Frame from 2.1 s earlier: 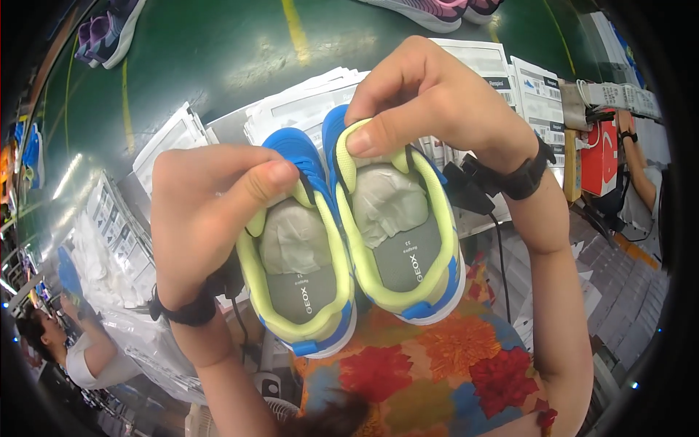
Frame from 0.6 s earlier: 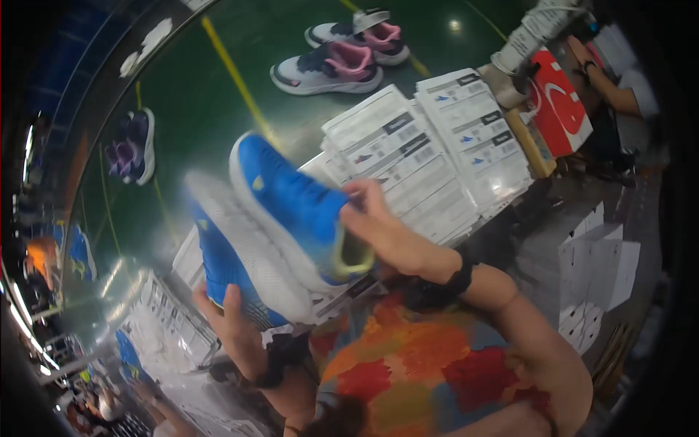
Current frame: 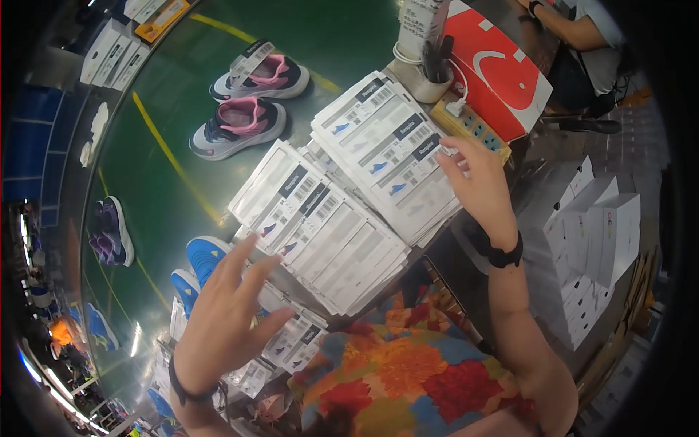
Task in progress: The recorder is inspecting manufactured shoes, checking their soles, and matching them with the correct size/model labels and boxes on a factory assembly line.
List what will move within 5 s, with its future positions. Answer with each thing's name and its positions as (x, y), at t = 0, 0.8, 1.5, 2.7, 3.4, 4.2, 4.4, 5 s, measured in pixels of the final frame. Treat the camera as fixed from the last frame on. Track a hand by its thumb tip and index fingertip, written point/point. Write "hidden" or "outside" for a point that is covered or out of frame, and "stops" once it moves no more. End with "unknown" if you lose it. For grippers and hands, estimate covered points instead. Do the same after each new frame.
blue sneaker with lime lining: (186, 293) (186, 293) (186, 293) (184, 340) (146, 300) (449, 9) (459, 19) (459, 19)
blue sneaker with lime lining: (210, 262) (210, 262) (210, 262) (219, 305) (226, 297) (498, 56) stops
barcode label with blue shoe picture: (358, 107) (342, 110) (339, 122) (209, 310) (212, 367) (533, 43) (557, 50) hidden
left hand: (278, 313)/(264, 264) (383, 224)/(390, 170) (384, 214)/(393, 163) (274, 341)/(240, 338) (246, 403)/(224, 385) (480, 78)/(484, 43) (473, 139)/(490, 96) outside
right hand: (434, 158)/(439, 144) (383, 106)/(381, 107) (367, 106)/(367, 108) (222, 304)/(218, 261) (436, 227)/(433, 219) (521, 260)/(513, 268) (460, 280)/(461, 282) outside

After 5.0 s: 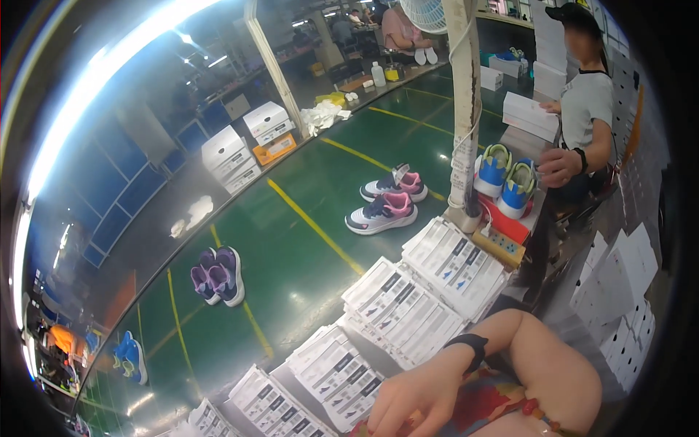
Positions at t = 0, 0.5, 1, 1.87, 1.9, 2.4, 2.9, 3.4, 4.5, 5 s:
purple and black sneaker: (205, 279) (205, 279) (205, 279) (205, 279) (205, 279) (205, 279) (205, 279) hidden (300, 379) (328, 389)
purple and black sneaker: (227, 275) (227, 275) (227, 275) (227, 275) (227, 275) (227, 275) (227, 275) hidden (344, 362) (342, 367)
left hand: outside outside outside outside outside outside (283, 340)/(281, 317) (251, 277)/(225, 263) (379, 417)/(357, 404) (333, 406)/(318, 397)
right hand: outside outside outside outside outside outside outside outside (380, 418)/(361, 376) (381, 384)/(367, 373)

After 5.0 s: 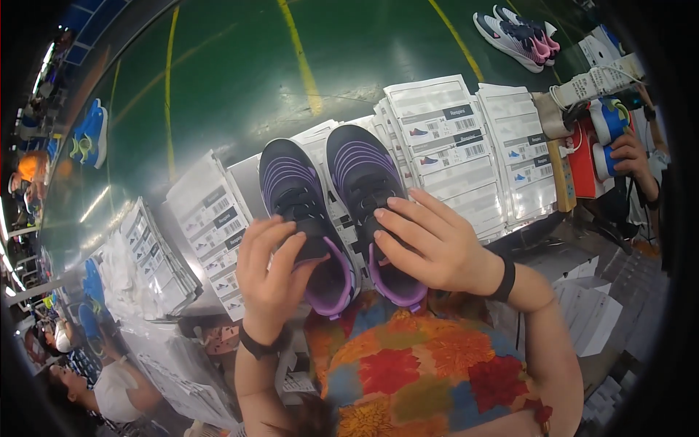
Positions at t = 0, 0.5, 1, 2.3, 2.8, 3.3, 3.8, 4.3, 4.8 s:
purple and black sneaker: (306, 224) (295, 229) (303, 225) (305, 202) (306, 213) (306, 213) (305, 203) (319, 276) (326, 248)
purple and black sneaker: (377, 213) (358, 199) (342, 182) (382, 191) (381, 187) (372, 196) (382, 182) (415, 253) (415, 217)
left hand: (303, 253)/(289, 236) (292, 184)/(286, 174) (318, 224)/(299, 209) (309, 241)/(277, 203) outside/(231, 426) outside (308, 240)/(285, 213) (316, 203)/(307, 196) (322, 212)/(293, 202)
right hand: (390, 251)/(381, 227) (326, 161)/(331, 159) (345, 210)/(348, 195) (393, 227)/(395, 176) (396, 222)/(399, 171) (394, 229)/(408, 173) (380, 224)/(382, 184) (366, 181)/(367, 182) (388, 197)/(397, 179)

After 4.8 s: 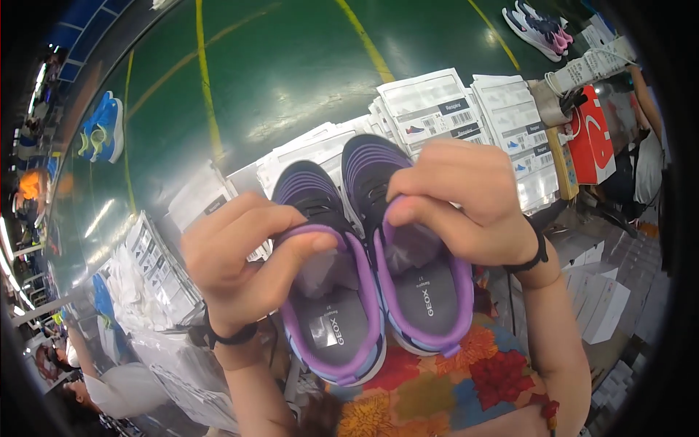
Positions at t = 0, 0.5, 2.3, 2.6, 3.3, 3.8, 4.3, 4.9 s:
purple and black sneaker: (325, 273) (237, 180) (279, 99) stops
purple and black sneaker: (410, 246) (367, 150) (345, 85) stops
barcode label with purple shoe picture: hidden hidden hidden hidden (300, 243) (310, 227) (310, 227) (316, 227)
stack of purple-shoe label sheets: (322, 153) hidden (326, 224) (306, 224) (300, 243) (310, 237) stops
left hand: (319, 237)/(289, 230) (190, 246)/(200, 193) (311, 260)/(280, 237) (323, 258)/(253, 218) (246, 269)/(281, 234) (301, 243)/(279, 204) (325, 237)/(323, 200) (320, 237)/(318, 202)
right hand: (383, 219)/(392, 199) (435, 154)/(391, 137) (364, 243)/(369, 193) (345, 294)/(341, 237) (352, 214)/(349, 171) (353, 214)/(341, 187) (351, 216)/(336, 195) (353, 215)/(334, 193)

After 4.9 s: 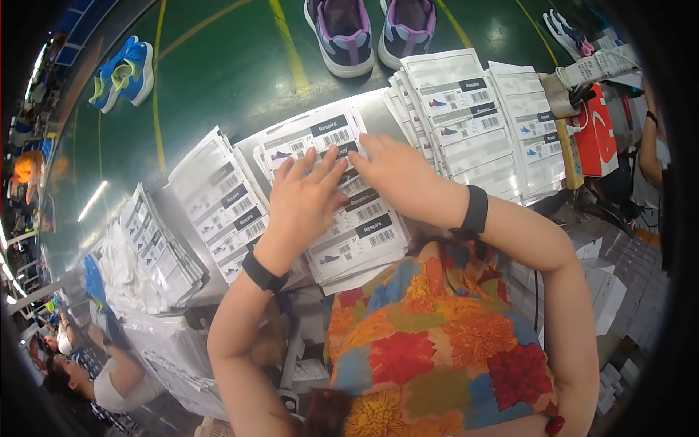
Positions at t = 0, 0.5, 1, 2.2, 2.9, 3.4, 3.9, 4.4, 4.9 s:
barcode label with purple shoe picture: (341, 184) (339, 184) (371, 173) outside outside stops
stack of red-and-blue-shoe label sheets: (459, 129) (459, 129) (459, 129) (459, 129) (459, 129) (455, 140) (468, 122) (486, 111) (465, 103)
left hand: (340, 200)/(342, 161) (313, 186)/(329, 155) (307, 176)/(321, 167) (379, 222)/(346, 164) (368, 231)/(333, 176) (422, 168)/(394, 104) (425, 132)/(408, 101) (473, 266)/(477, 266) (460, 202)/(463, 185)
right hand: (376, 177)/(358, 153) (372, 207)/(366, 197) (437, 150)/(442, 130) (407, 35)/(413, 14) (433, 197)/(419, 148) (489, 168)/(507, 134) (487, 230)/(505, 212) (494, 125)/(494, 101) (520, 160)/(524, 147)

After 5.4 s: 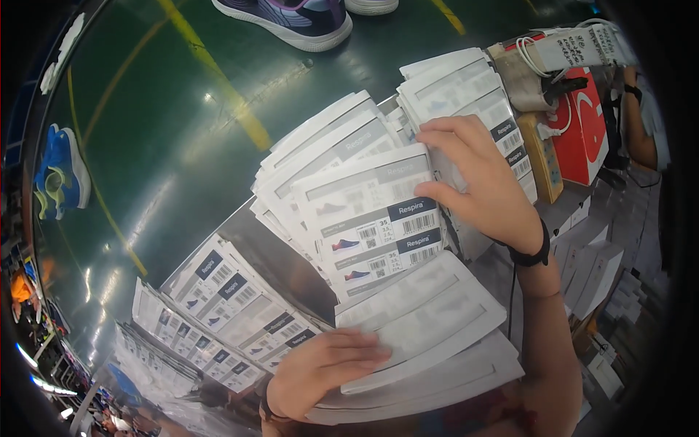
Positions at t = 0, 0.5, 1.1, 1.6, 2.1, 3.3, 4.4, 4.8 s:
stack of red-and-blue-shoe label sheets: (360, 213) (348, 213) (340, 206) (322, 208) (363, 225) (394, 248) (357, 261) (351, 255)
left hand: (365, 392)/(376, 375) (373, 374)/(362, 353) (361, 362)/(325, 333) (369, 360)/(363, 359) (333, 313)/(248, 264) (361, 242)/(375, 223) (327, 295)/(288, 268) (334, 357)/(340, 343)
right hand: (430, 178)/(426, 141) (458, 247)/(433, 219) (475, 271)/(467, 275) (446, 252)/(432, 229) (456, 243)/(457, 203) (431, 329)/(469, 241) (396, 222)/(403, 178) (463, 294)/(453, 275)

